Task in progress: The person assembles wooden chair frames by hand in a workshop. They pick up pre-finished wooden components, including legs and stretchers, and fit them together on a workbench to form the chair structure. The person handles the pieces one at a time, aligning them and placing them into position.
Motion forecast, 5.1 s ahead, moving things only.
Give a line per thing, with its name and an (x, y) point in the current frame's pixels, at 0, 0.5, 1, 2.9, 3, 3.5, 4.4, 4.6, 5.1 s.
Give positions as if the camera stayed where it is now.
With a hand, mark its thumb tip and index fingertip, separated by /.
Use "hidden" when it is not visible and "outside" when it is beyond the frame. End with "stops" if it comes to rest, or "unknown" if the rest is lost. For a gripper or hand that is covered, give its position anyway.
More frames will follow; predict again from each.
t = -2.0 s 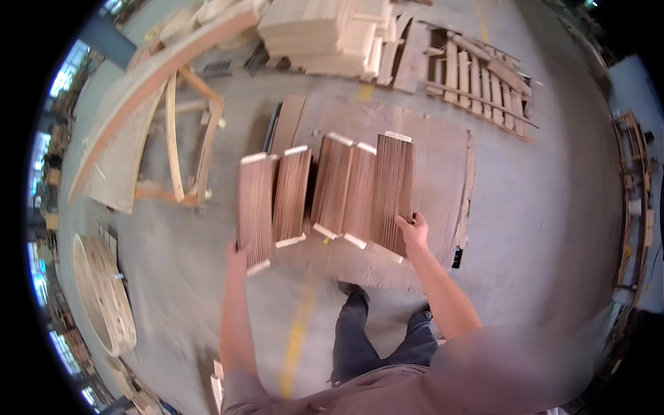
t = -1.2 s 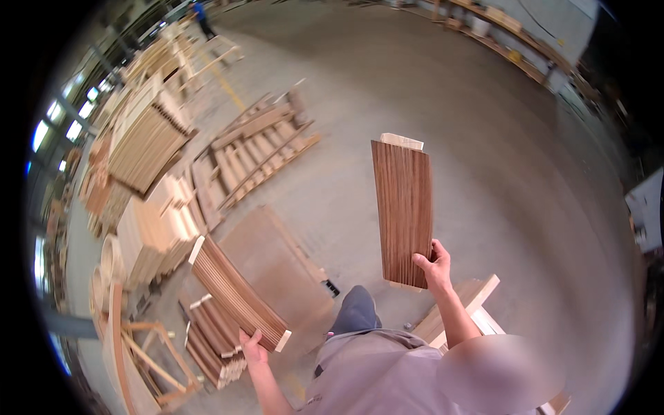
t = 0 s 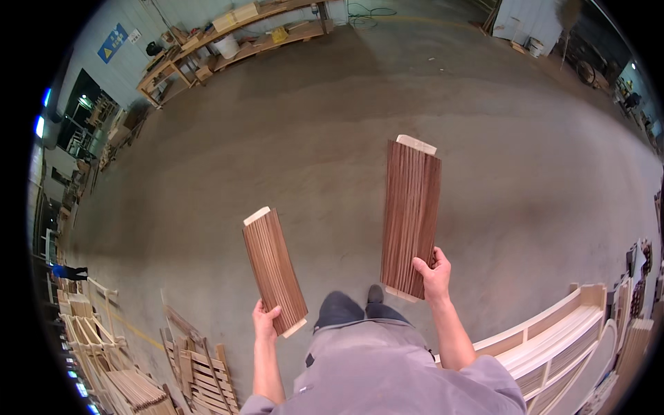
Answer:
wide wooden slat with pale tenons: (411, 218) (427, 78) (429, 47) outside outside outside outside outside outside
wide wooden slat with pale tenons: (274, 272) (341, 89) (367, 30) outside outside outside outside outside outside
left hand: (280, 308)/(271, 295) (335, 118)/(328, 113) (358, 45)/(350, 45) outside outside outside outside outside outside
right hand: (416, 260)/(422, 250) (430, 95)/(434, 93) (429, 50)/(433, 56) outside outside outside outside outside outside

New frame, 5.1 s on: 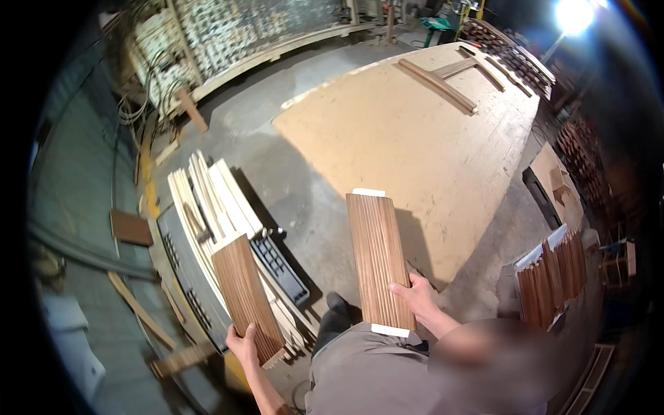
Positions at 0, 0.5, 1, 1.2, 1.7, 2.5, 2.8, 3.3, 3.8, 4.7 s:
wide wooden slat with pale tenons: (380, 261) (358, 105) (359, 67) (346, 61) (355, 54) (432, 37) (463, 67) (480, 73) (489, 80) (488, 31)
wide wooden slat with pale tenons: (247, 301) (280, 121) (328, 96) (336, 108) (351, 115) stops
H-shaped wooden chair side frame: (452, 71) (452, 71) (452, 71) (452, 71) (452, 71) (452, 71) (452, 71) (452, 71) (460, 79) (464, 52)
left hand: (255, 324)/(247, 319) (267, 144)/(263, 142) (324, 104)/(326, 104) (329, 113)/(333, 117) (322, 83)/(325, 85) (365, 44)/(366, 45) (401, 39)/(402, 41) (461, 56)/(463, 56) (486, 75)/(491, 75) (499, 49)/(506, 49)
right hand: (394, 286)/(395, 279) (354, 125)/(358, 126) (344, 78)/(351, 84) (328, 72)/(336, 79) (335, 61)/(342, 66) (417, 45)/(422, 50) (454, 69)/(457, 76) (470, 76)/(474, 81) (479, 80)/(483, 87) (481, 35)/(487, 41)

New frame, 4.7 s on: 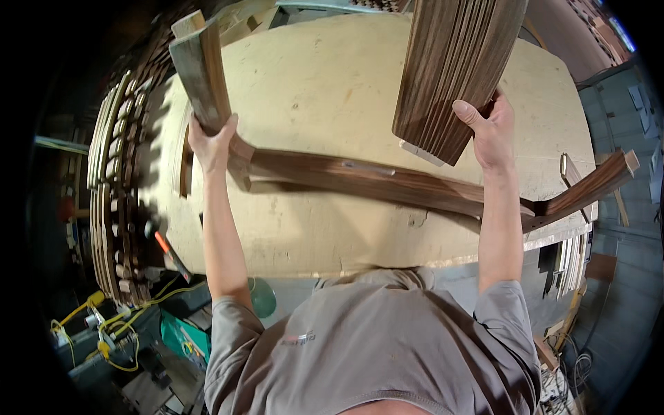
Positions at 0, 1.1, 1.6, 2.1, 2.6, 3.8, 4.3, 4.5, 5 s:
wide wooden slat with pale tenons: (456, 67) (401, 68) (463, 115) (457, 134) stops
wide wooden slat with pale tenons: (574, 183) (574, 183) (574, 183) (574, 183) (574, 183) (572, 190) (570, 223) (566, 205) (486, 82)
H-shaped wooden chair side frame: (379, 181) (370, 207) (386, 203) (374, 200) (427, 158) (415, 153) (430, 149) (443, 153) (405, 164)
left hand: (234, 117)/(213, 104) (221, 158)/(203, 143) (225, 151)/(207, 136) (221, 154)/(202, 140) (240, 147)/(211, 134) (227, 135)/(208, 133) (215, 157)/(212, 151) (245, 146)/(213, 142) (276, 137)/(241, 125)
right hand: (455, 103)/(464, 74) (410, 104)/(416, 86) (456, 124)/(461, 125) (454, 218)/(453, 181) (494, 168)/(493, 157) (573, 204)/(581, 187) (570, 243)/(574, 230) (562, 229)/(567, 207) (490, 104)/(496, 82)

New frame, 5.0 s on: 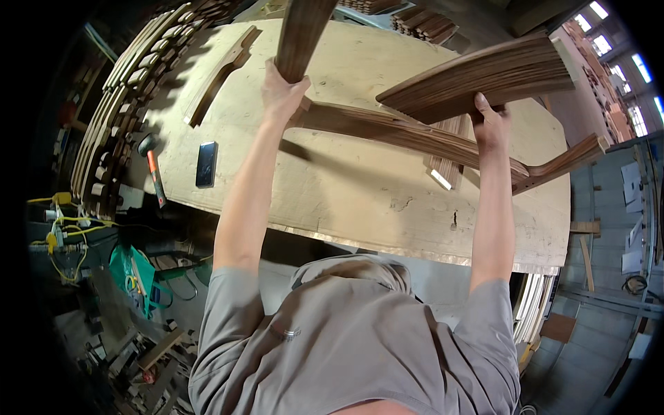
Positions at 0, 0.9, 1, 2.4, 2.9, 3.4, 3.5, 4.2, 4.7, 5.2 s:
wide wooden slat with pale tenons: (477, 80) (481, 88) (482, 87) (476, 77) (471, 88) (467, 90) (469, 88) (476, 80) (471, 80) (477, 73)
H-shaped wooden chair side frame: (399, 131) (405, 136) (405, 136) (422, 144) stops
left hand: (306, 76)/(283, 58) (301, 76)/(277, 61) (302, 77)/(277, 62) (391, 135)/(392, 89) (393, 140)/(393, 97) (395, 140)/(394, 96) (393, 139)/(391, 96) (393, 137)/(386, 108) (401, 125)/(390, 109) (391, 120)/(388, 112)
right hand: (477, 95)/(486, 85) (479, 105)/(485, 95) (476, 104)/(483, 96) (464, 98)/(473, 85) (481, 96)/(481, 91) (477, 97)/(481, 92) (479, 95)/(482, 89) (475, 95)/(480, 83) (468, 96)/(476, 84) (489, 82)/(490, 72)

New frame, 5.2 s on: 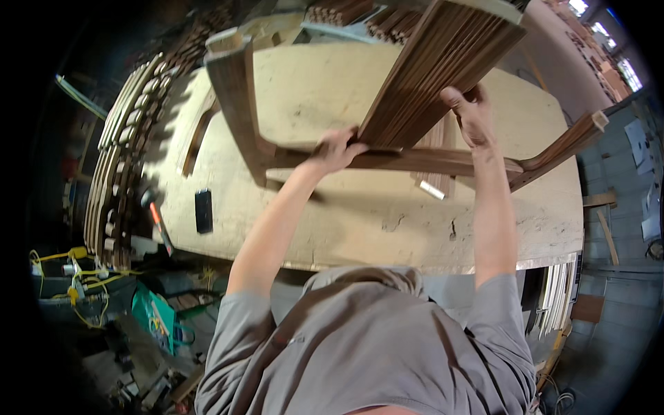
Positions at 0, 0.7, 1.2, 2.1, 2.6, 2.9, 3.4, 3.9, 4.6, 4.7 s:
wide wooden slat with pale tenons: (436, 75) (438, 80) (445, 94) (458, 91) (416, 57) (403, 54) (405, 54) (406, 55) (400, 58) (401, 58)
H-shaped wooden chair side frame: (394, 160) (396, 161) (396, 162) (418, 158) (404, 132) (399, 127) (401, 130) (403, 132) stops
left hand: (362, 144)/(359, 134) (365, 151)/(361, 134) (365, 148)/(359, 147) (358, 166)/(348, 137) (354, 142)/(350, 118) (349, 137)/(347, 113) (349, 138)/(346, 117) (347, 139)/(344, 121) stops
right hand: (451, 82)/(454, 67) (518, 25)/(505, 29) (528, 54)/(514, 47) outside/(459, 2) (446, 195)/(455, 180) (416, 262)/(439, 240) (411, 264)/(439, 240) stops

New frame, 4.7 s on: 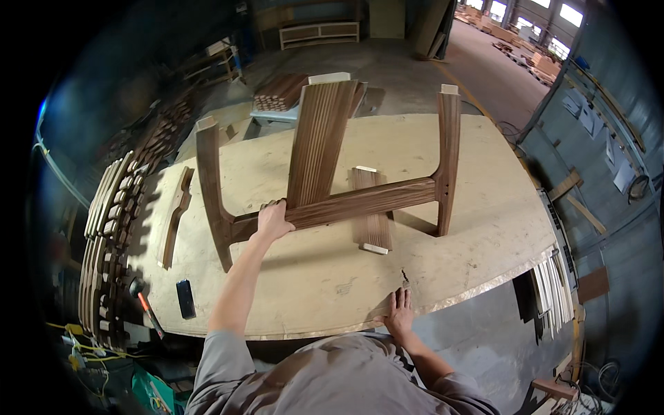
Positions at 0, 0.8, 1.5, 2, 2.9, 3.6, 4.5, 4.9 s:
wide wooden slat with pale tenons: (370, 210) (370, 210) (370, 210) (370, 210) (374, 199) (473, 328) (588, 299) (596, 260)
wide wooden slat with pale tenons: (321, 141) (336, 141) (327, 245) stops
H-shaped wooden chair side frame: (337, 206) (333, 219) (353, 304) (349, 307) (338, 304) stops
left hand: (291, 227)/(282, 211) (286, 227)/(283, 212) (297, 324)/(296, 301) (298, 330)/(296, 306) (288, 339)/(279, 324) (465, 355)/(465, 339) (557, 287)/(557, 283) (565, 248)/(564, 245)
right hand: (376, 318)/(394, 293) (442, 206)/(454, 191) (453, 286)/(460, 274) (447, 288)/(457, 273) (382, 217)/(393, 210) (469, 375)/(483, 357) (583, 319)/(583, 317) (597, 275)/(594, 275)

